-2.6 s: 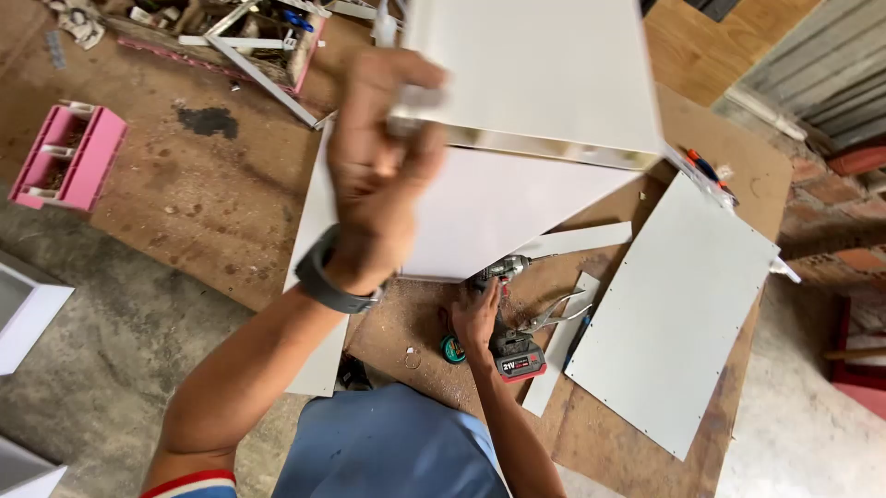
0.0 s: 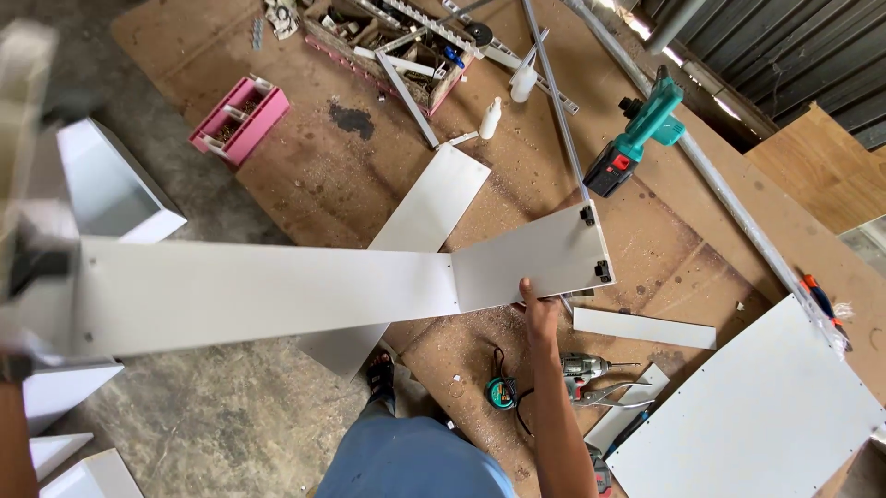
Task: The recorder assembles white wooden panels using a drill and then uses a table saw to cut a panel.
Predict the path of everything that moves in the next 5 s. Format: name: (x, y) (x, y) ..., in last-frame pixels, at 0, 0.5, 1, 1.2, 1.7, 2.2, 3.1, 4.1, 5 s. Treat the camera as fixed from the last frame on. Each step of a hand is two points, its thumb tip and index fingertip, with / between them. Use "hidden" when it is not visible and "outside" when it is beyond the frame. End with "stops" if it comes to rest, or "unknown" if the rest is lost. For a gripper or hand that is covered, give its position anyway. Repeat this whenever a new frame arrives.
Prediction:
long white panel: (270, 290) (416, 364) (439, 320) (406, 285) (402, 279) (426, 271) (449, 266) stops
short white panel with black brackets: hidden (257, 495) (283, 422) (248, 320) (217, 291) (267, 271) (344, 261) stops
short white panel with black brackets: (533, 259) (544, 252) (568, 215) (562, 206) (574, 214) stops
black cordless drill: (579, 401) (579, 401) (579, 401) (579, 401) (579, 401) (546, 399) (369, 317) (364, 298) (343, 286)
right hand: (529, 279)/(530, 278) (579, 279)/(588, 272) (596, 240)/(600, 239) (589, 237)/(591, 240) (597, 329)/(611, 316) (552, 391)/(608, 360) (385, 302)/(392, 280) (371, 285)/(375, 270) (355, 273)/(356, 264)

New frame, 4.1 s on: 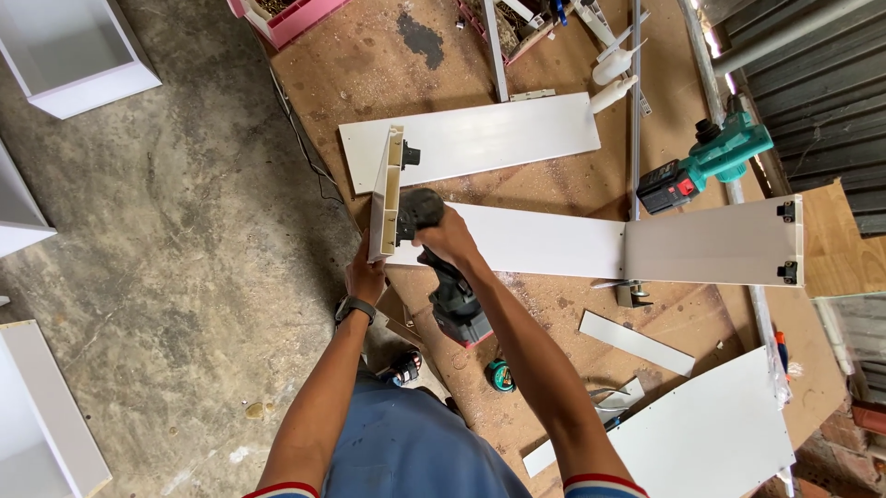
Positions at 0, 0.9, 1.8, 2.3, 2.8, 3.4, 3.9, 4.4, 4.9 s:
black cordless drill: (443, 266) (442, 254) (447, 275) (443, 272) (445, 265) (482, 339) (453, 320) (445, 318) (447, 305)
left hand: (384, 254)/(367, 228) (383, 255)/(368, 227) (382, 253)/(370, 236) (382, 253)/(371, 238) (382, 253)/(371, 240) (368, 278)/(389, 280) (354, 281)/(353, 264) (379, 258)/(363, 232) (382, 252)/(367, 232)
right hand: (415, 240)/(421, 224) (410, 225)/(412, 214) (432, 250)/(431, 236) (428, 246)/(426, 235) (421, 238)/(420, 229) (466, 324)/(457, 279) (437, 301)/(433, 270) (429, 297)/(425, 278) (420, 289)/(421, 262)

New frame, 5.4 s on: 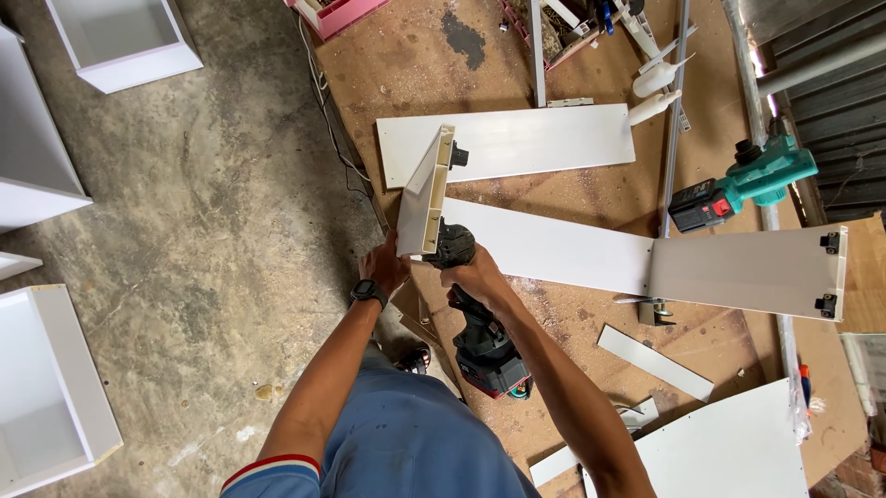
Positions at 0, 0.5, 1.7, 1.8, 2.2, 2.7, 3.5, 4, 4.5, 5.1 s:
short white panel with black brackets: (424, 195) (406, 199) (437, 107) (450, 103) stops
black cordless drill: (473, 307) (512, 347) (615, 430) (614, 426) (605, 422) (647, 378) (640, 354) (638, 353) (637, 352) (651, 344)
left hand: (404, 253)/(397, 235) (388, 246)/(385, 238) (413, 179)/(389, 193) (433, 186)/(412, 200) (573, 284)/(573, 297) (527, 215)/(529, 216) (514, 240)/(511, 223) (514, 240)/(512, 223) (515, 238)/(513, 222) (430, 85)/(427, 92)
right hand: (444, 283)/(447, 259) (500, 326)/(501, 288) (612, 426)/(626, 401) (609, 422)/(621, 394) (598, 421)/(617, 385) (660, 361)/(663, 347) (656, 333)/(657, 324) (656, 335)/(656, 326) (653, 327)/(652, 325) (663, 311)/(663, 308)

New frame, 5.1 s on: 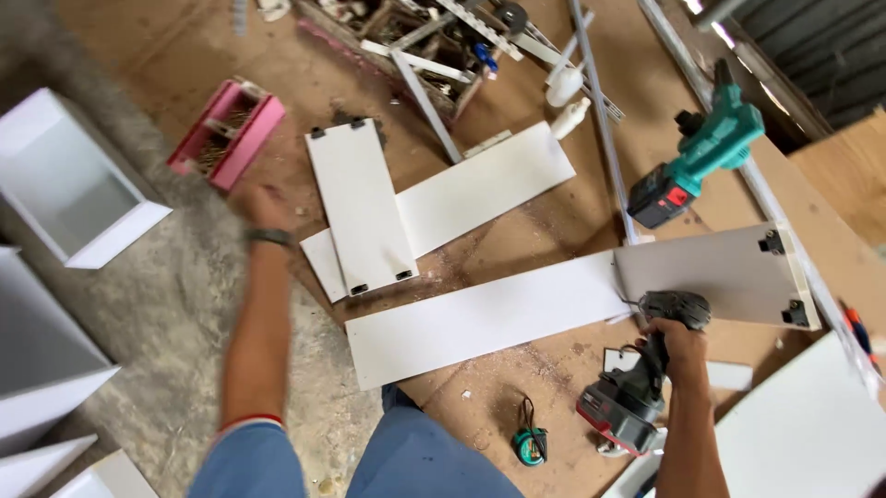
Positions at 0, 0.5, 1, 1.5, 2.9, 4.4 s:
black cordless drill: (648, 367) (659, 382) (670, 365) (633, 370) (630, 377) (611, 339)
left hand: (329, 193)/(331, 197) (247, 112)/(243, 110) (195, 143)/(204, 139) (370, 195)/(377, 176) (606, 314)/(609, 310) (591, 281)/(594, 274)
right hand: (649, 327)/(649, 323) (657, 362)/(651, 361) (661, 359)/(662, 346) (636, 338)/(638, 338) (627, 344)/(629, 342) (616, 316)/(617, 305)

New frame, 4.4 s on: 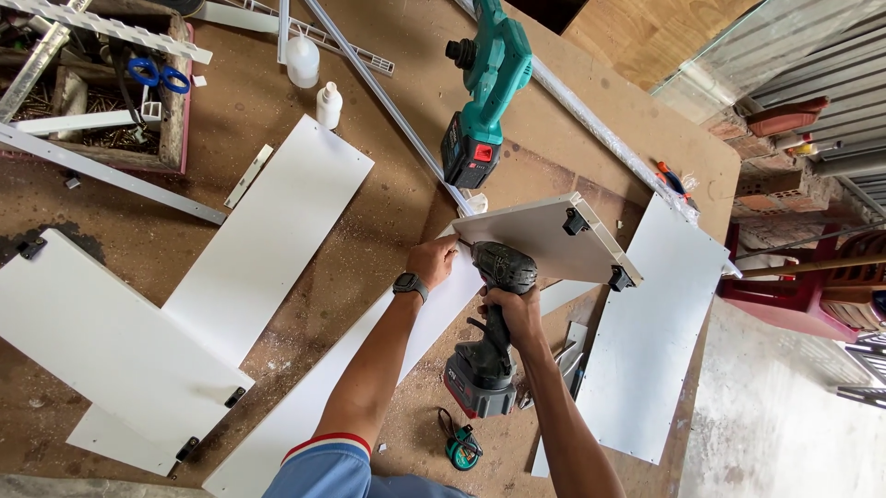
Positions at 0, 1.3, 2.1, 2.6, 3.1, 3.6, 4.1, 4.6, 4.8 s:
long white panel: (346, 362) (346, 362) (346, 362) (346, 362) (346, 362) (359, 393) (353, 453) (358, 468) (357, 467)
short white panel with black brackets: (551, 238) (551, 238) (551, 238) (551, 238) (551, 238) (546, 247) (544, 246) (547, 280) (532, 270)
black cordless drill: (494, 325) (502, 322) (530, 392) (527, 400) (525, 408) stops
left hand: (456, 251)/(455, 243) (461, 247)/(457, 236) (255, 301)/(264, 319) outside outside (249, 494)/(258, 485) outside outside outside
right hand: (490, 298)/(486, 283) (483, 285)/(486, 276) (511, 381)/(554, 335) unknown

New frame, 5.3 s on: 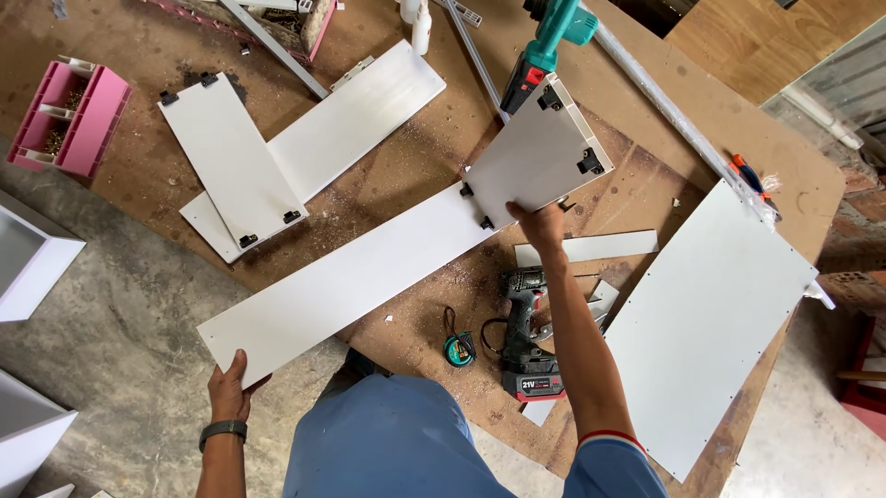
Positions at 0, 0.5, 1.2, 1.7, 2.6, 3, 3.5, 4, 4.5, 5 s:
long white panel: (349, 284) (345, 279) (341, 275) (348, 280) (347, 283) (349, 281) (347, 291) (327, 329) (286, 390) hidden
short white panel with black brackets: (533, 159) (534, 161) (530, 167) (520, 174) (518, 178) (518, 183) (521, 177) (542, 163) (523, 211) (515, 212)
left hand: (244, 350)/(241, 344) (235, 347)/(228, 342) (234, 343)/(224, 337) (239, 348)/(233, 346) (241, 350)/(234, 349) (237, 349)/(233, 349) (224, 362)/(225, 364) (191, 410)/(212, 419) outside unknown
right hand: (509, 204)/(513, 206) (494, 223)/(496, 226) (492, 225)/(499, 233) (488, 230)/(498, 235) (489, 231)/(491, 232) (486, 234)/(492, 235) (484, 230)/(490, 236) (485, 234)/(493, 235) (468, 234)/(471, 230) (371, 231)/(364, 240)

